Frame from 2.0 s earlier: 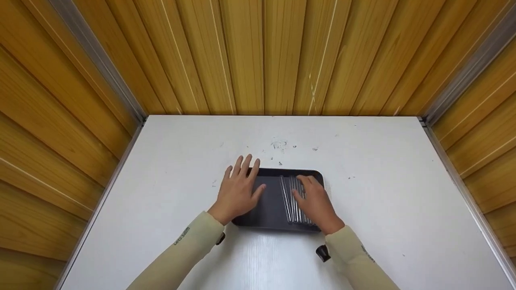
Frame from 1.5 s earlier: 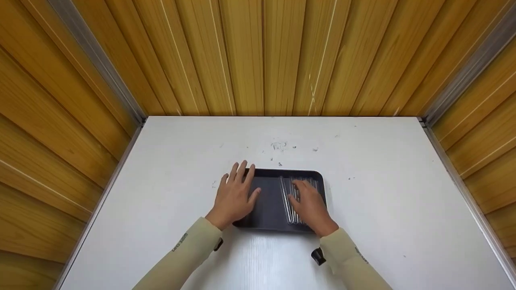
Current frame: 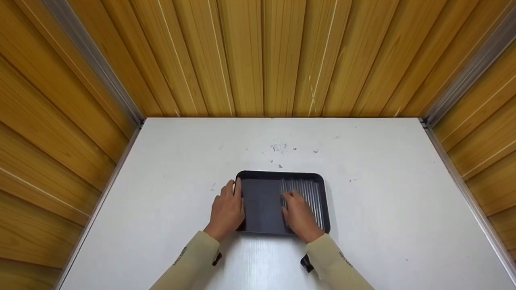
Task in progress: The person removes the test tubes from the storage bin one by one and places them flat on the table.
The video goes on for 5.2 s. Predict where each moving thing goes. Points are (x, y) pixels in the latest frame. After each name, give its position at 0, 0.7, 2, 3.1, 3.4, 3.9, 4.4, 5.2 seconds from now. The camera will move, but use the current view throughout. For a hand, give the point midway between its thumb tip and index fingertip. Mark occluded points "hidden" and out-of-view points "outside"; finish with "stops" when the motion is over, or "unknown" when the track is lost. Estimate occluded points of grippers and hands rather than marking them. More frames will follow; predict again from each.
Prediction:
clear test tube: (285, 202) (280, 202) (295, 197) (320, 198) (322, 199) (326, 200) stops
right hand: (286, 202) (283, 204) (298, 195) (322, 196) (327, 198) (331, 200) stops

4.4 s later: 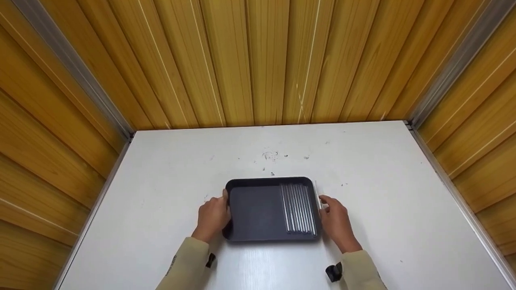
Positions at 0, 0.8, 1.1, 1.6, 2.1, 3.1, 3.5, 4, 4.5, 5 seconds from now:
right hand: (325, 205) (324, 207) (324, 207) (324, 202) (311, 199) (287, 209) (284, 210) (280, 211) stops

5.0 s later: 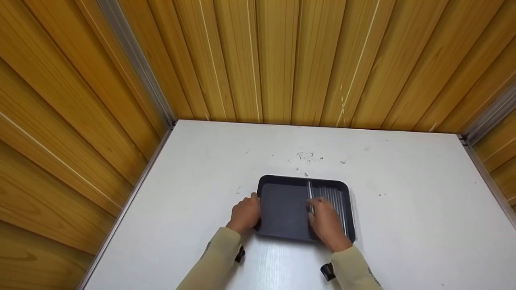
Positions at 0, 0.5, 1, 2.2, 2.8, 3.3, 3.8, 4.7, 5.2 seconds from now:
clear test tube: (312, 206) (321, 205) (330, 206) (345, 209) (350, 209) (355, 209) (359, 211) (361, 215) (360, 215)
right hand: (312, 209) (321, 206) (332, 207) (347, 209) (351, 210) (357, 210) (364, 210) (366, 214) (365, 216)

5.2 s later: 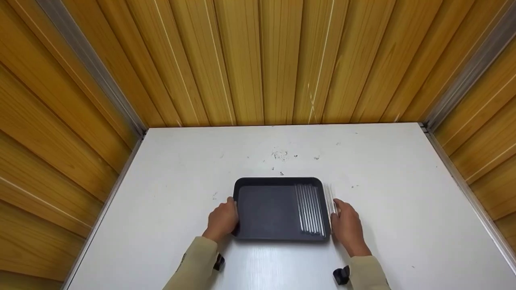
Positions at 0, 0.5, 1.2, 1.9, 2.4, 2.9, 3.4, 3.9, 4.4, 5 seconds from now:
right hand: (339, 209) (338, 208) (337, 205) (316, 202) (307, 205) (302, 209) (299, 211) (296, 213) stops

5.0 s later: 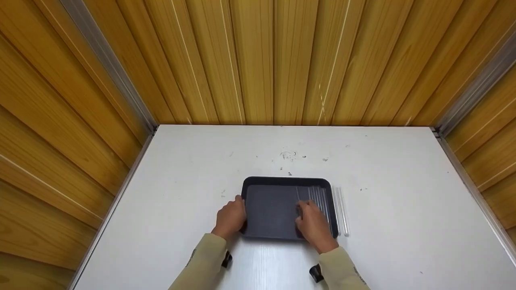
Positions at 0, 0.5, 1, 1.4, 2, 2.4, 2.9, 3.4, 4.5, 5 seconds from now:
clear test tube: (301, 209) (306, 207) (310, 206) (316, 206) (330, 206) (337, 206) (345, 208) stops
right hand: (302, 214) (305, 211) (310, 210) (317, 210) (329, 208) (337, 209) (345, 211) (350, 214) (349, 213) (344, 209)

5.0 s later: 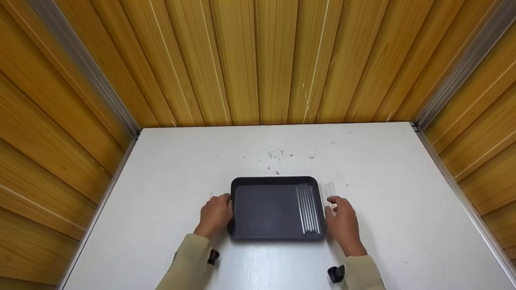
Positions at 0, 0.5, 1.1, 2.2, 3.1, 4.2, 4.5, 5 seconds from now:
clear test tube: (306, 208) (306, 208) (306, 208) (299, 208) (299, 206) (311, 202) (319, 202) (330, 201)
right hand: (331, 205) (323, 203) (314, 203) (302, 208) (299, 207) (311, 202) (320, 201) (331, 202)

